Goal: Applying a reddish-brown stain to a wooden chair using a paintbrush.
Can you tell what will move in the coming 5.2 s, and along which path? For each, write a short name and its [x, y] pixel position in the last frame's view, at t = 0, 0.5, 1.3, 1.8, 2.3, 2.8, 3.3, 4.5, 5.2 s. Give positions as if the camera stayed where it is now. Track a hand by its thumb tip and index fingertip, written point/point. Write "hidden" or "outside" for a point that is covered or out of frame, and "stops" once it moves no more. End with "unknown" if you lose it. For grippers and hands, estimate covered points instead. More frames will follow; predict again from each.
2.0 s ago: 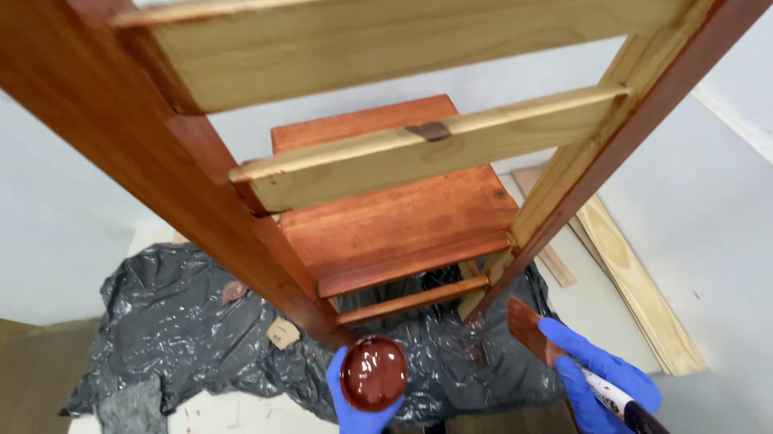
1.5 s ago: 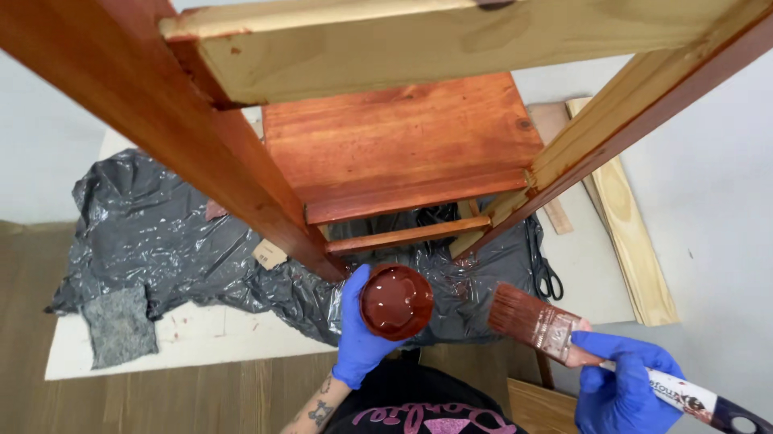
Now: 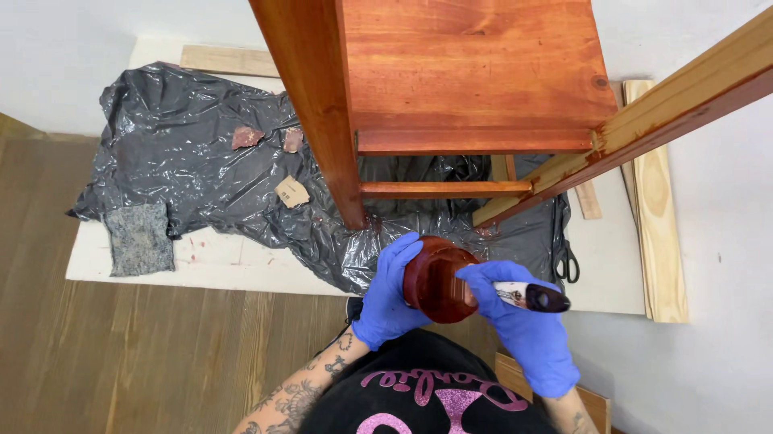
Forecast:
small cup of reddish-brown stain: [442, 281] [439, 271] [463, 260] [440, 247] [412, 244] [411, 249] [393, 263] [355, 293] [334, 302]
paintbrush with white and black handle: [498, 291] [509, 295] [522, 301] [485, 307] [457, 320] [422, 320] [462, 287] [451, 214] [434, 214]
left hand: [448, 311]/[421, 247] [452, 304]/[420, 239] [470, 297]/[441, 226] [451, 282]/[431, 217] [419, 279]/[393, 212] [416, 285]/[395, 218] [398, 297]/[372, 237] [370, 324]/[329, 269] [353, 331]/[305, 284]
right hand: [466, 280]/[464, 276] [511, 293]/[499, 281] [513, 302]/[496, 290] [466, 296]/[473, 315] [444, 323]/[437, 296] [383, 315]/[383, 290] [469, 290]/[441, 266] [439, 210]/[437, 209] [421, 218]/[420, 215]

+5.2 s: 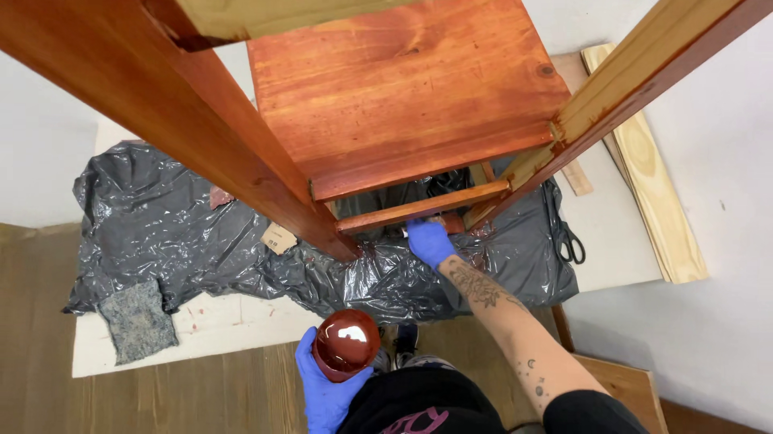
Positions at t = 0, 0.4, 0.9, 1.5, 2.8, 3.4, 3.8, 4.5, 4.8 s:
small cup of reddish-brown stain: [345, 344] [355, 343] [363, 343] [374, 338] [360, 349] [374, 341] stops
paintbrush with white and black handle: [429, 227] [444, 224] [440, 224] [443, 217] [432, 232] [441, 215] [432, 228] [437, 220] [448, 212]
left hand: [371, 370]/[313, 332] [379, 369]/[323, 328] [386, 368]/[330, 326] [395, 364]/[341, 320] [388, 373]/[326, 337] [397, 367]/[340, 324] [395, 365]/[339, 324] [392, 367]/[334, 327] [396, 360]/[340, 322]
right hand: [416, 234]/[415, 231] [431, 224]/[430, 221] [430, 232]/[423, 220] [425, 241]/[409, 204] [420, 237]/[416, 233] [423, 215]/[419, 215] [414, 226]/[410, 226] [424, 229]/[410, 214] [426, 216]/[420, 210]

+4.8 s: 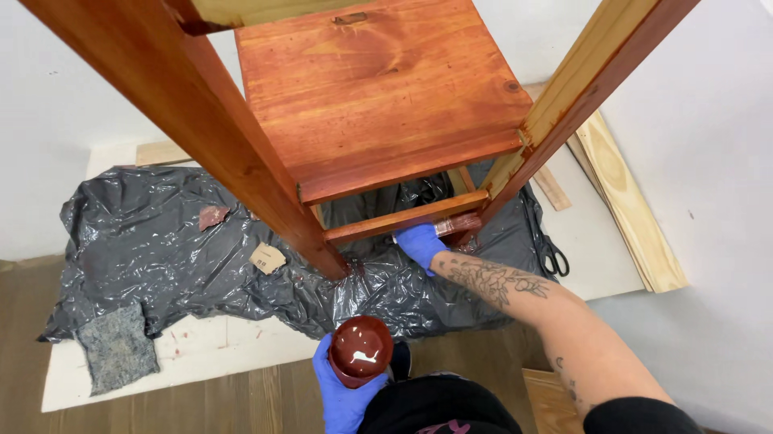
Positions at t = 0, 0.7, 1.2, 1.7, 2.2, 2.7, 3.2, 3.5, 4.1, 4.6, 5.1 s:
small cup of reddish-brown stain: [361, 351] [370, 339] [373, 325] [367, 313] [377, 312] [377, 310] [381, 312] [380, 308] [380, 310] [373, 309] [367, 311]
paintbrush with white and black handle: [435, 229] [451, 274] [473, 257] [482, 283] [526, 235] [532, 240] [526, 245] [547, 247] [494, 252] [484, 265] [488, 291]
left hand: [387, 373]/[331, 337] [391, 368]/[340, 324] [390, 357]/[344, 303] [382, 347]/[341, 290] [389, 346]/[352, 283] [387, 344]/[353, 281] [390, 343]/[356, 282] [390, 340]/[355, 280] [388, 343]/[356, 280] [384, 342]/[349, 280] [378, 343]/[340, 283]
right hand: [414, 233]/[407, 228] [445, 292]/[437, 284] [479, 263]/[463, 260] [496, 301]/[467, 282] [531, 251]/[509, 238] [517, 256]/[514, 245] [515, 254]/[517, 249] [526, 261]/[530, 254] [490, 263]/[489, 260] [483, 288]/[476, 273] [484, 296]/[464, 283]

